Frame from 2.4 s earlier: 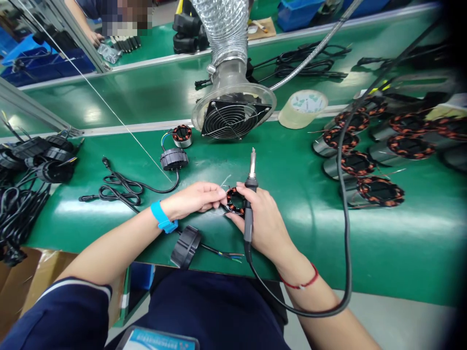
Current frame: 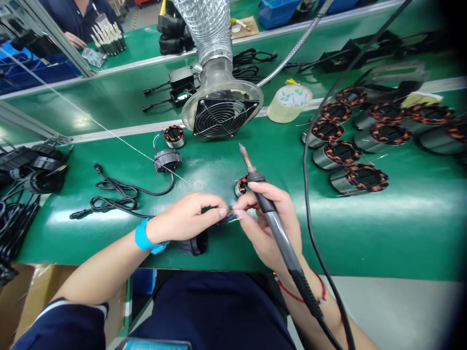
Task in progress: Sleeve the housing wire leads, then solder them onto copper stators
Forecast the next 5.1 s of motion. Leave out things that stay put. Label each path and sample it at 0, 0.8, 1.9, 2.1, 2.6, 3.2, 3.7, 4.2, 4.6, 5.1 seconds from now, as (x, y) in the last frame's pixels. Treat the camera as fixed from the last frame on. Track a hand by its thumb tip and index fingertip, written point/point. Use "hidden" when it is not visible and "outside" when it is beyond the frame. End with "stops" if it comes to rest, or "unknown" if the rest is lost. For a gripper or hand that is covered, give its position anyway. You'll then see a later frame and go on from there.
soldering iron: (270, 214) (316, 228) (309, 226) (310, 227) (309, 224) (281, 194) (269, 194) stops
black round housing with cable: (194, 242) (200, 218) (202, 218) (202, 218) (203, 218) (202, 218) (202, 219) (202, 222) (202, 223) (202, 219)
thin silver solder wire: (109, 131) (124, 127) (136, 136) (136, 136) (137, 136) (135, 135) (127, 131) (121, 133) stops
left hand: (229, 212)/(225, 224) (225, 188)/(228, 191) (228, 186)/(229, 190) (228, 186)/(230, 190) (229, 186)/(230, 190) (229, 183)/(231, 187) (231, 184)/(230, 189) (233, 183)/(235, 188) (234, 188)/(237, 194) (233, 182)/(235, 188)
right hand: (236, 213)/(248, 186) (277, 213)/(282, 196) (278, 215)/(281, 200) (280, 216)/(283, 200) (281, 216)/(286, 198) (254, 187)/(254, 162) (244, 189)/(249, 166) (240, 190)/(249, 165) (241, 190)/(252, 164) (241, 189)/(253, 161)

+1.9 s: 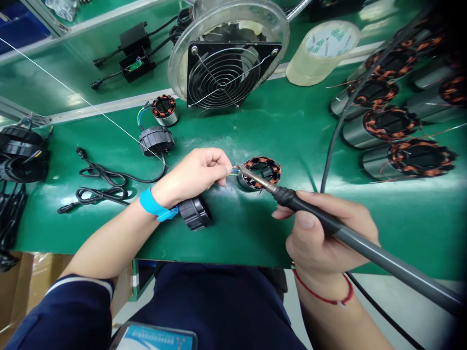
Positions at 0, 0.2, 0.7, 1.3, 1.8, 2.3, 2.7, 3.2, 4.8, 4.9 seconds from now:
soldering iron: (337, 229) (339, 231) (338, 228) (298, 184) (281, 183) (278, 182) (283, 180) (282, 183) hidden (337, 246)
thin silver solder wire: (98, 110) (99, 110) (100, 110) (97, 108) (84, 103) (74, 105) (72, 101) (69, 104) (90, 106) (92, 105)
left hand: (227, 173)/(229, 177) (228, 173)/(229, 177) (229, 173)/(230, 177) (229, 169)/(231, 174) (231, 169)/(230, 176) (233, 169)/(236, 175) (234, 175)/(238, 182) (233, 169)/(235, 175) (227, 173)/(229, 178) (228, 172)/(229, 178)
right hand: (291, 210)/(297, 192) (294, 213)/(301, 192) (295, 213)/(306, 190) (261, 174)/(263, 140) (247, 176)/(256, 146) (242, 177)/(256, 145) (243, 178)/(260, 143) (243, 176)/(262, 139) unknown

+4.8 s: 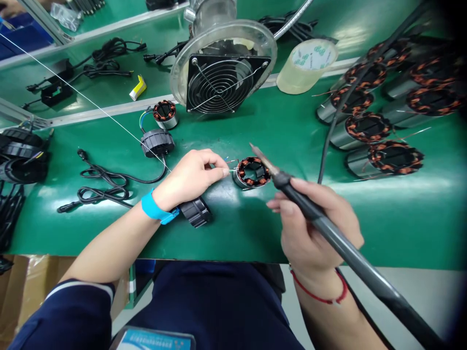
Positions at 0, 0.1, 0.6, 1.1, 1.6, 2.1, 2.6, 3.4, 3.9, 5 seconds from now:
soldering iron: hidden (325, 234) (319, 231) (318, 232) (322, 234) (281, 182) (277, 185) (264, 191) (267, 187) (273, 184)
thin silver solder wire: (98, 108) (101, 108) (108, 112) (109, 113) (108, 114) (100, 108) (90, 99) (90, 102) (90, 105) (97, 98)
left hand: (225, 172)/(227, 177) (226, 171)/(227, 177) (227, 170)/(228, 176) (227, 169)/(228, 175) (228, 169)/(228, 175) (227, 168)/(227, 175) (220, 155)/(220, 161) (214, 170)/(221, 171) (222, 178)/(227, 175) (223, 178)/(228, 186)

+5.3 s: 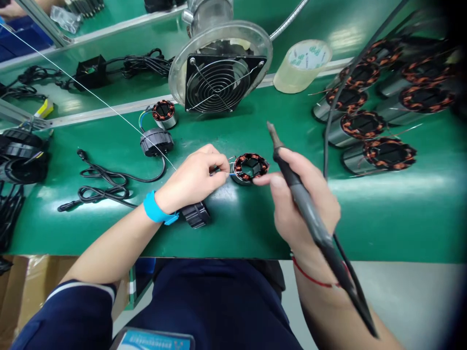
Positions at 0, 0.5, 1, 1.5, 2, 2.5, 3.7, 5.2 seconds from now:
soldering iron: (306, 207) (322, 237) (317, 234) (316, 237) (316, 240) (311, 241) (267, 180) (269, 183)
copper-wound stator: (250, 169) (250, 169) (250, 169) (250, 169) (250, 169) (250, 169) (245, 169) (240, 184)
black round housing with cable: (196, 214) (198, 215) (198, 216) (198, 217) (198, 216) (198, 217) (198, 215) (197, 197)
thin silver solder wire: (102, 100) (117, 113) (119, 114) (120, 119) (120, 124) (118, 122) (118, 125) (93, 124)
left hand: (223, 174)/(225, 181) (223, 174)/(225, 182) (222, 174)/(225, 182) (225, 175)/(227, 181) (228, 176)/(228, 181) (227, 175)/(229, 181) (227, 176)/(228, 180) (224, 165)/(219, 172)
right hand: (266, 182)/(275, 153) (277, 217)/(286, 207) (270, 215)/(280, 206) (270, 219)/(278, 207) (274, 218)/(279, 206) (270, 218)/(274, 208) (246, 175)/(240, 154) (251, 173)/(247, 150)

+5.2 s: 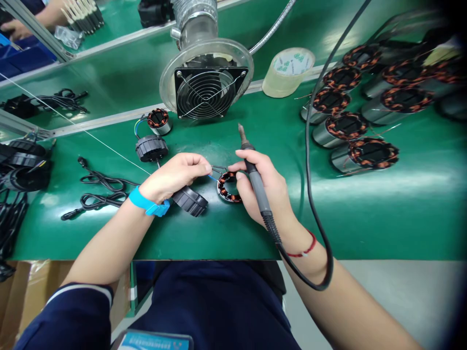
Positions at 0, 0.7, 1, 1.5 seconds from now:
soldering iron: (257, 185) (256, 185) (257, 187) (238, 189)
black round housing with cable: (190, 200) (186, 203) (187, 205) (186, 215)
thin silver solder wire: (91, 135) (77, 123) (68, 127) (48, 115)
left hand: (215, 169)/(211, 176) (218, 182)/(209, 183) (224, 182)/(213, 186) (220, 179)/(213, 193)
right hand: (241, 176)/(235, 154) (244, 178)/(234, 156) (245, 178)/(234, 158) (226, 186)/(218, 166)

